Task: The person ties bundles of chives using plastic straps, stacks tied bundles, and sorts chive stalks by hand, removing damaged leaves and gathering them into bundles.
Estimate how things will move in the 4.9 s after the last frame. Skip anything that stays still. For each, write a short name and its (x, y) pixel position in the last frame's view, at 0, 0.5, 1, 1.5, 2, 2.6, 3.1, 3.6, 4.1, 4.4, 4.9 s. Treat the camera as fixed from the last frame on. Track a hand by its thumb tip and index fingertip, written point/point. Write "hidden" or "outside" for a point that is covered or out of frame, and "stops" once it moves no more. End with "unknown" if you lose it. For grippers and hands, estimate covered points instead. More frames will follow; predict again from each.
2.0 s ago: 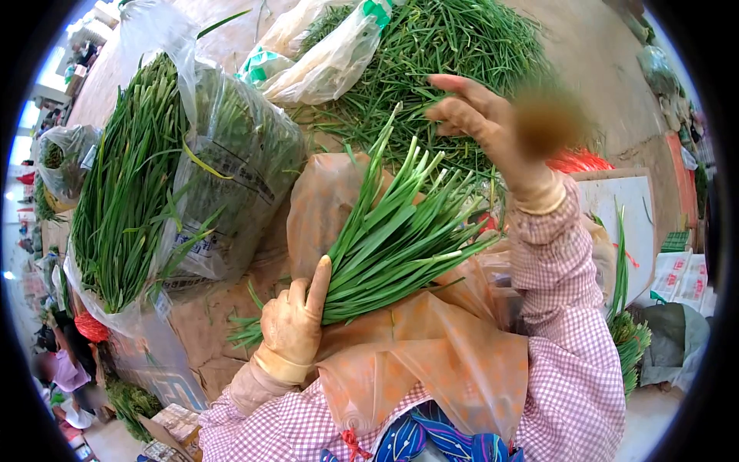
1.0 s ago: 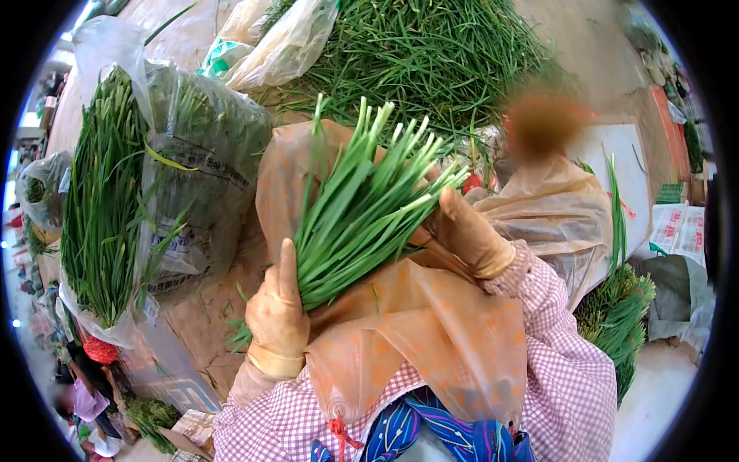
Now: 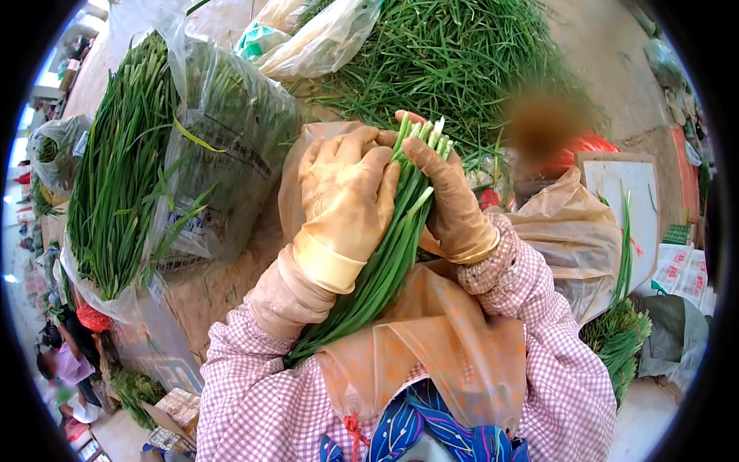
bunch of trimmed chives: (387, 248) (402, 248) (410, 250) (403, 267) (391, 253) (499, 181) (518, 178) (518, 197) (536, 194) stops
left hand: (396, 169)/(391, 153) (431, 179)/(419, 161) (438, 182)/(430, 177) (458, 186)/(459, 169) (468, 150)/(475, 131) (409, 243)/(426, 213) (432, 220)/(412, 207) (464, 166)/(460, 184) (264, 139)/(277, 154) (386, 153)/(375, 132) (329, 106)/(347, 122)
right hand: (411, 141)/(401, 119) (454, 125)/(451, 107) (462, 132)/(452, 117) (452, 141)/(453, 128) (496, 131)/(452, 125) (622, 118)/(612, 105) (643, 148)/(637, 123) (632, 145)/(627, 129) (660, 163)/(658, 147) (661, 167)/(658, 151) (652, 163)/(651, 147)

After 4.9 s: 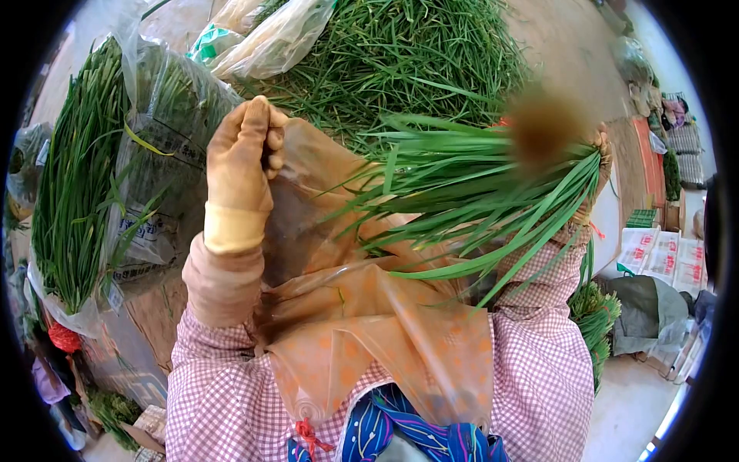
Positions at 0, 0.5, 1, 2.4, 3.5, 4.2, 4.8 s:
bunch of trimmed chives: (479, 185) (476, 191) (473, 190) (470, 196) (468, 198) (504, 93) (391, 121)
left hand: (264, 103)/(282, 118) (417, 192)/(408, 217) (386, 199)/(380, 211) (339, 218)/(341, 207) (364, 194)/(362, 207) (381, 156)/(430, 200) (362, 226)/(377, 214)
right hand: (609, 145)/(607, 129) (598, 136)/(590, 120) (594, 137)/(587, 120) (568, 121)/(561, 108) (594, 131)/(591, 118) (411, 229)/(400, 215) (321, 301)/(297, 289)

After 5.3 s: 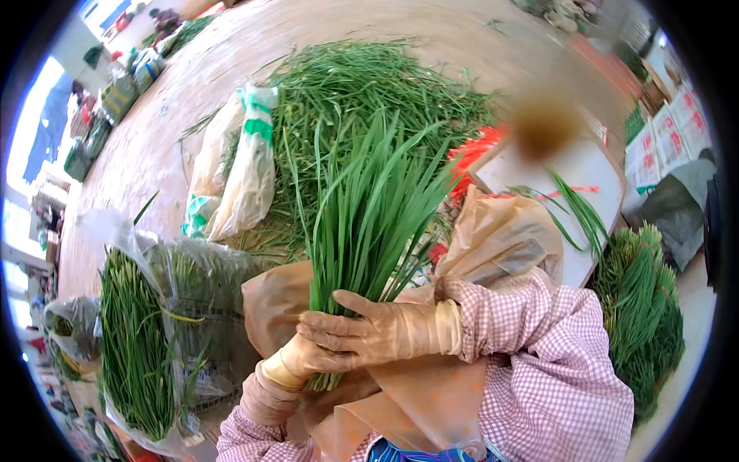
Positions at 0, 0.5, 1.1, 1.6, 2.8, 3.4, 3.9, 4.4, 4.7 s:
bunch of trimmed chives: (360, 231) (389, 237) (361, 271) (359, 257) (338, 272) (351, 286) (344, 307) (248, 246) (433, 227)
left hand: (352, 347)/(362, 327) (363, 352)/(367, 314) (352, 359)/(343, 323) (342, 354)/(323, 307) (277, 337)/(261, 294) (273, 338)/(266, 304) (272, 340)/(267, 309) (267, 329)/(263, 311) (396, 341)/(390, 322)
right hand: (343, 352)/(310, 346) (398, 352)/(369, 348) (364, 244)/(358, 221) (366, 243)/(370, 248) (448, 222)/(437, 223) (419, 187)/(415, 181) (360, 241)/(372, 240) (466, 136)/(469, 135) (376, 327)/(350, 310)

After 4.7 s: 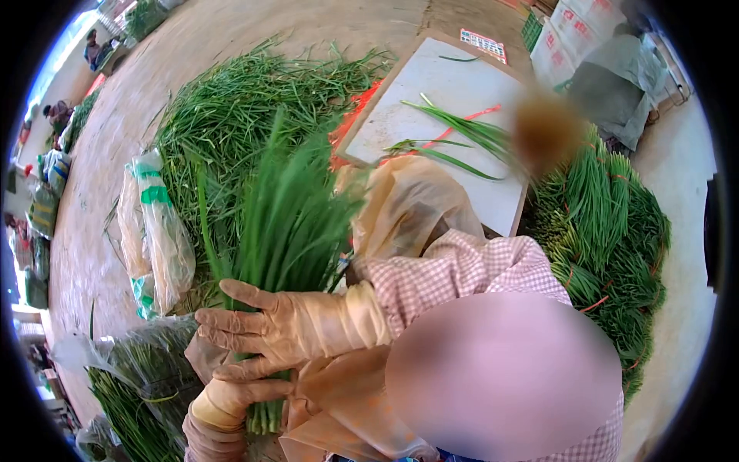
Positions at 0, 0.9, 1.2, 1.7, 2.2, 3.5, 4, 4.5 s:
bunch of trimmed chives: (283, 248) (546, 156) (562, 114) (451, 122) (428, 116) hidden hidden hidden
left hand: (284, 376)/(289, 352) (388, 149)/(387, 140) (423, 98)/(424, 94) (393, 123)/(395, 122) (305, 256)/(297, 263) outside outside outside
right hand: (265, 366)/(227, 364) (531, 162)/(534, 148) (544, 126)/(547, 102) (444, 145)/(472, 108) (422, 138)/(432, 110) outside outside outside

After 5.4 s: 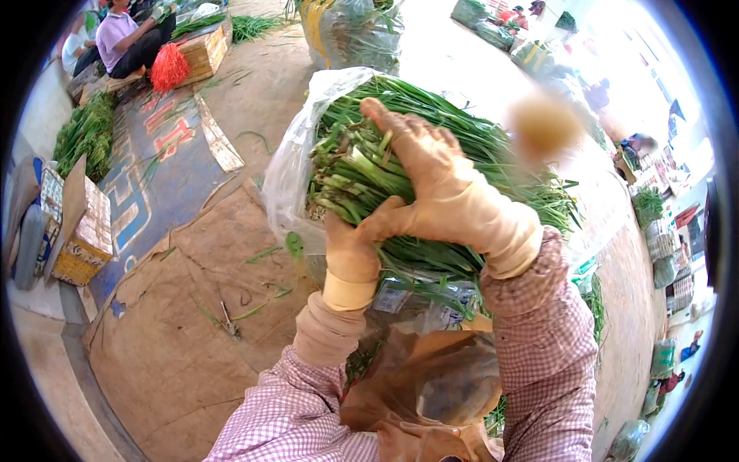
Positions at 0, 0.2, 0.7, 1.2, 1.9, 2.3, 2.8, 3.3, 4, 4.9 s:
thick bunch of untrimmed chives: (387, 185) (389, 183) (425, 196) (432, 211) (549, 246) (542, 253) (542, 268) (567, 309) (586, 400) (530, 442)
left hand: (370, 194)/(364, 167) (353, 190)/(387, 162) (379, 203)/(385, 175) (402, 197)/(401, 177) (357, 222)/(291, 186) (472, 142)/(451, 133) (525, 197)/(532, 185) (452, 167)/(456, 154) (564, 200)/(563, 181) (530, 456)/(526, 437)
right hand: (369, 225)/(375, 102) (368, 226)/(373, 110) (406, 154)/(410, 116) (392, 172)/(387, 136) (601, 194)/(596, 177) (563, 186)/(566, 168) (557, 211)/(562, 177) (642, 307)/(634, 284) (640, 427)/(641, 414) (581, 416)/(580, 404)

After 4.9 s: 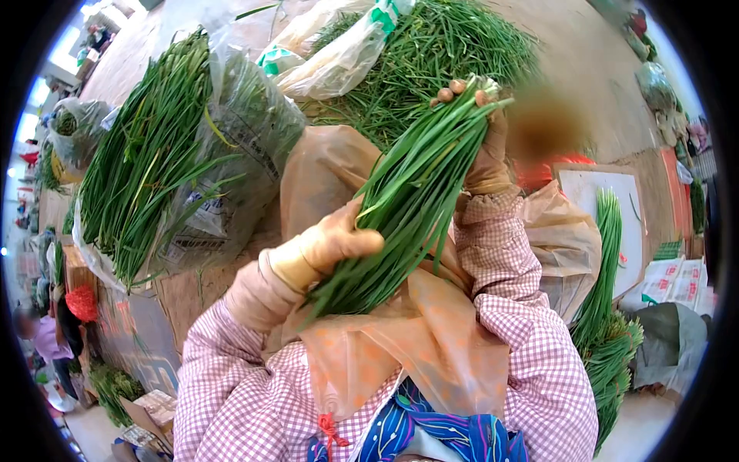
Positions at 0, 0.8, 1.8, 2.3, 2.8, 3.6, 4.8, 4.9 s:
thick bunch of untrimmed chives: (413, 202) (384, 181) (358, 114) (367, 101) (363, 60) (305, 178) (316, 192) (318, 192)
left hand: (379, 239)/(408, 199) (411, 179)/(401, 176) (370, 142)/(369, 146) (381, 128)/(383, 130) (314, 104)/(318, 74) (250, 251)/(236, 208) (260, 263)/(245, 203) (258, 264)/(246, 205)
right hand: (484, 95)/(457, 86) (392, 153)/(380, 159) (427, 161)/(425, 153) (446, 50)/(450, 52) (389, 80)/(325, 78) (446, 50)/(442, 60) (376, 89)/(363, 78) (424, 59)/(416, 58)

